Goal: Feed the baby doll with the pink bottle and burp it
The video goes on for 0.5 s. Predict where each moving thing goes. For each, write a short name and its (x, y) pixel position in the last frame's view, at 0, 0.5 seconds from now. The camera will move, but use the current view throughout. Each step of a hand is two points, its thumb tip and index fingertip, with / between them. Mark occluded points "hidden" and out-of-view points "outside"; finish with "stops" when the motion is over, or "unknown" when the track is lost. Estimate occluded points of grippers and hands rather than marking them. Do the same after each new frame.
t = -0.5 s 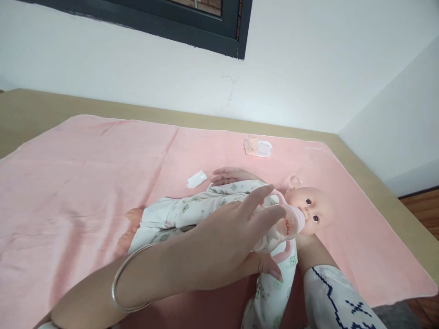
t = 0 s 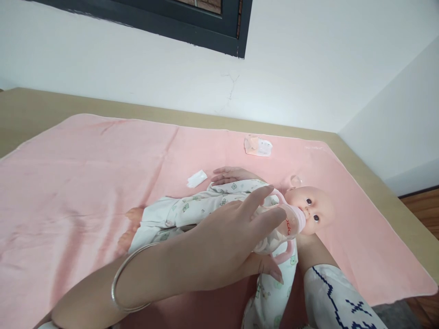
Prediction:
left hand: (290, 270)/(286, 223) (285, 274)/(279, 232)
right hand: (261, 199)/(263, 199) (261, 194)/(257, 188)

